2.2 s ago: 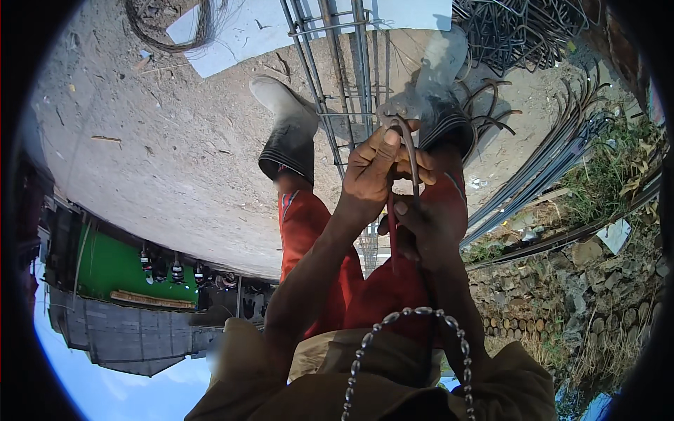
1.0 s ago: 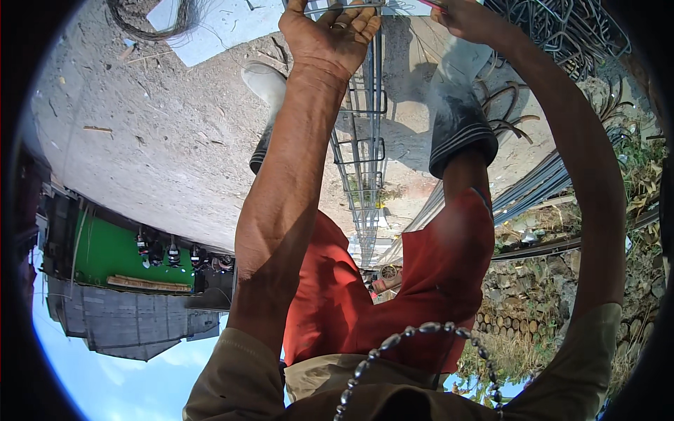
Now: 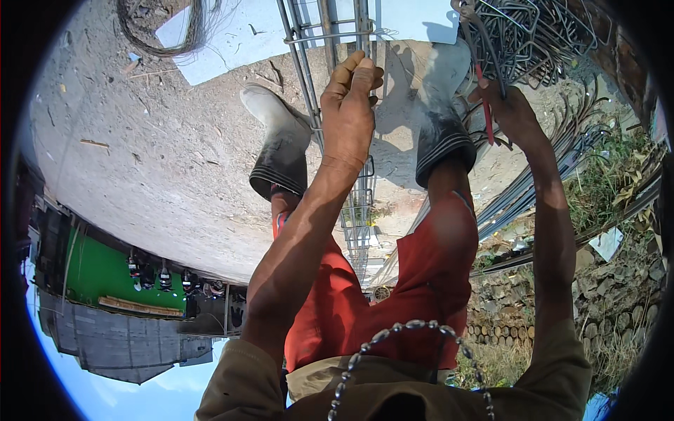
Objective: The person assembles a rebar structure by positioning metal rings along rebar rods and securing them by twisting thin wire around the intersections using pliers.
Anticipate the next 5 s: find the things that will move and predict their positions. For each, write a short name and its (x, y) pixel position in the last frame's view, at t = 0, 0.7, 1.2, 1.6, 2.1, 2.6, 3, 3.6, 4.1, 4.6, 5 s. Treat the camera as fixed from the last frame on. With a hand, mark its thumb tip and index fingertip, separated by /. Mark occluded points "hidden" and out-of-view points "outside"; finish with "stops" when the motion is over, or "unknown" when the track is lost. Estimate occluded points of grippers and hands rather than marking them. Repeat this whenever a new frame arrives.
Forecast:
red-handled pliers: (485, 65) (515, 156) (492, 94) (467, 74) (456, 77) (449, 76) (442, 64) (435, 51) (432, 40) (434, 48) (446, 48)
rebar cage with metal rings: (337, 121) (337, 121) (349, 127) (339, 128) stops
left hand: (365, 65)/(371, 66) (458, 195)/(463, 156) (368, 55)/(356, 47) (392, 60)/(381, 58) (377, 61)/(400, 66) (413, 65)/(421, 58) (377, 56)/(404, 46) (389, 36)/(417, 35) (397, 26)/(415, 30) (398, 13)/(412, 16) (390, 10)/(411, 17)
right hand: (478, 77)/(470, 100) (507, 206)/(474, 148) (506, 141)/(488, 104) (472, 96)/(472, 100) (458, 104)/(444, 89) (459, 91)/(445, 80) (463, 77)/(450, 70) (454, 55)/(453, 59) (435, 43)/(442, 26) (444, 33)/(482, 79) (464, 70)/(468, 28)

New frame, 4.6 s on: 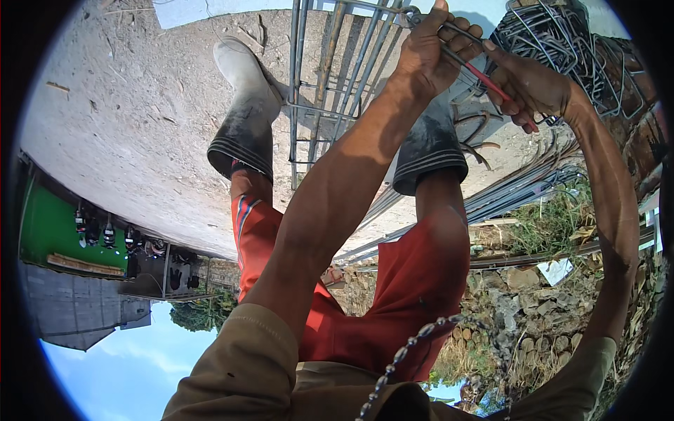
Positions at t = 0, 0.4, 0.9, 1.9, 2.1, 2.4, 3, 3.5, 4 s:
red-handled pliers: (469, 58) (479, 62) (476, 65) (471, 57) (465, 66) (461, 75) (444, 195) (435, 195) (460, 174)
rebar cage with metal rings: (323, 111) (323, 111) (315, 106) (312, 103) (310, 101) (326, 102) (330, 120) stops
thin piece of tie wire: hidden hidden hidden hidden hidden hidden hidden (405, 151) (328, 112)
left hand: (443, 7)/(456, 16) outside/(451, 16) (385, 22)/(381, 23) (399, 18)/(390, 21) (399, 16)/(391, 21) (398, 9)/(391, 18) (444, 163)/(449, 136) (392, 165)/(395, 162) (319, 115)/(337, 118)
right hand: (488, 48)/(506, 107) (489, 91)/(514, 53) (490, 91)/(500, 70) (478, 86)/(493, 61) (478, 80)/(477, 108) (476, 102)/(472, 102) (463, 227)/(424, 225) (437, 235)/(431, 212) (451, 211)/(435, 199)

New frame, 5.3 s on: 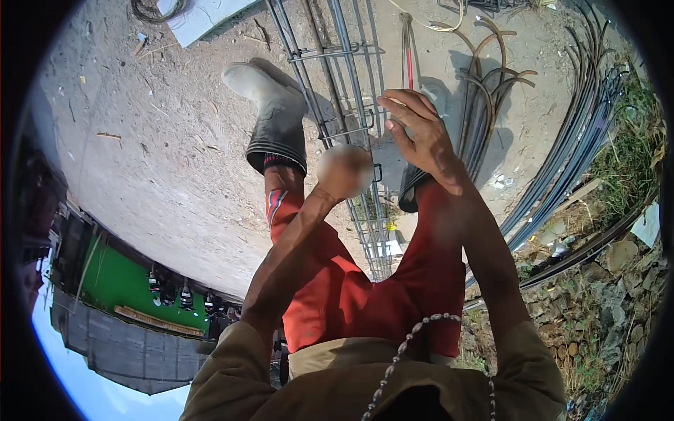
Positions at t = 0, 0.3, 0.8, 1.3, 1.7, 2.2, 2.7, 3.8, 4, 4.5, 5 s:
rebar cage with metal rings: (345, 128) (345, 128) (352, 131) (350, 130) (354, 134) (353, 136) (352, 134) (354, 140) (352, 140) (353, 139) (358, 145)
thin piece of tie wire: hidden (397, 167) (378, 138) (383, 149) (381, 129) (376, 124) (386, 136) (373, 125) (372, 125) (372, 125) (382, 128)
left hand: (366, 151)/(368, 159) (391, 169)/(391, 175) (378, 46)/(366, 22) (372, 38)/(361, 17) (368, 121)/(361, 115) (375, 125)/(369, 120) (379, 128)/(364, 121) (363, 114)/(357, 114) (361, 115)/(358, 116) (362, 120)/(360, 118) (377, 122)/(370, 126)
right hand: (392, 124)/(386, 103) (410, 174)/(404, 165) (385, 145)/(383, 137) (395, 145)/(393, 141) (392, 128)/(389, 124) (384, 129)/(381, 125) (403, 147)/(399, 145) (387, 127)/(384, 125) (383, 127)/(382, 124) (381, 126)/(380, 122) (386, 130)/(386, 129)

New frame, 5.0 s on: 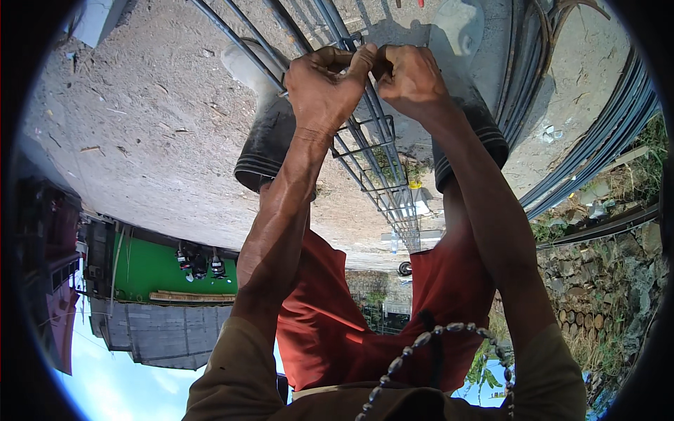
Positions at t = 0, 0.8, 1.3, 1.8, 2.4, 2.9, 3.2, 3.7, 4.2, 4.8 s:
red-handled pliers: (411, 2) (411, 2) (411, 2) (411, 2) (411, 2) (411, 2) (411, 2) (411, 2) (411, 2) outside
rebar cage with metal rings: (342, 95) (336, 98) (350, 99) (350, 98) (346, 104) (350, 99) (348, 103) (338, 82) stops
thin piece of tie wire: (373, 61) (345, 59) (379, 75) (376, 62) (354, 64) (351, 63) (356, 58) (343, 53) (354, 55) (361, 56)
left hand: (360, 53)/(350, 61) (339, 52)/(340, 51) (379, 61)/(370, 65) (383, 61)/(374, 59) (383, 36)/(370, 61) (381, 38)/(373, 61) (380, 40)/(370, 65) (381, 43)/(377, 63) (373, 56)/(373, 71) (375, 44)/(358, 79)
right hand: (381, 64)/(381, 62) (365, 61)/(371, 58) (394, 84)/(395, 77) (408, 70)/(395, 50) (395, 74)/(388, 59) (381, 60)/(387, 60) (414, 58)/(407, 47) (399, 85)/(389, 59) (389, 52)/(386, 74) outside

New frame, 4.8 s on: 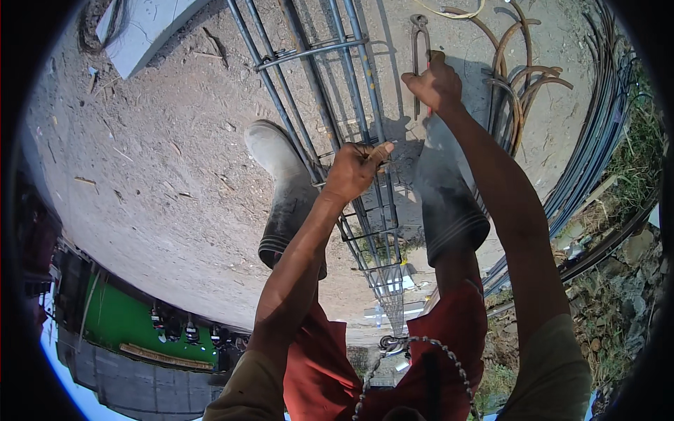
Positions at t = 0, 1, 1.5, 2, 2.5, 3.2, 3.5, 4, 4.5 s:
red-handled pliers: (421, 61) (494, 227) (455, 183) (432, 170) (441, 169) (422, 177) (426, 164) (401, 208) (395, 246)
left hand: (391, 146)/(374, 175) (392, 144)/(379, 170) (395, 142)/(375, 172) (394, 144)/(377, 172) (399, 144)/(386, 166) stops
right hand: (413, 74)/(433, 59) (484, 274)/(454, 232) (477, 192)/(450, 163) (465, 178)/(441, 159) (461, 170)/(468, 176) (419, 175)/(423, 175) (419, 166)/(420, 167) (404, 187)/(400, 188) (406, 221)/(398, 227)

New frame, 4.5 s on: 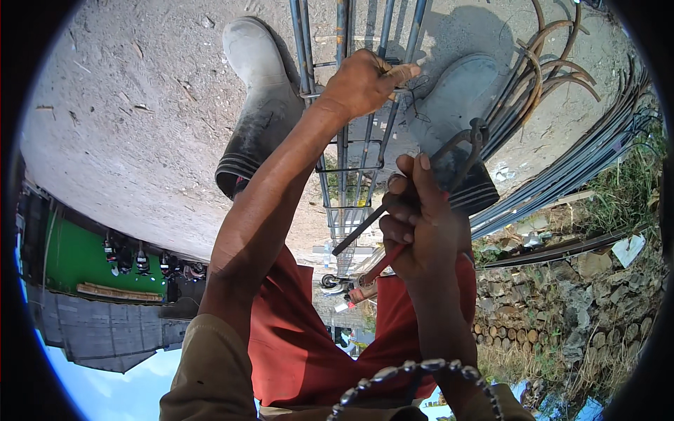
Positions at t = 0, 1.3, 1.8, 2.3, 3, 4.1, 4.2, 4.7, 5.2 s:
red-handled pliers: (421, 195) (479, 123) (498, 179) (487, 120) (460, 125) (459, 129) (461, 128) (457, 110) (451, 142)
right hand: (417, 164)/(404, 169) (482, 148)/(478, 142) (483, 175)/(477, 155) (494, 159)/(475, 115) (494, 154)/(470, 117) (460, 163)/(471, 159) (462, 163)/(463, 145) (463, 127)/(469, 94) (453, 117)/(464, 168)

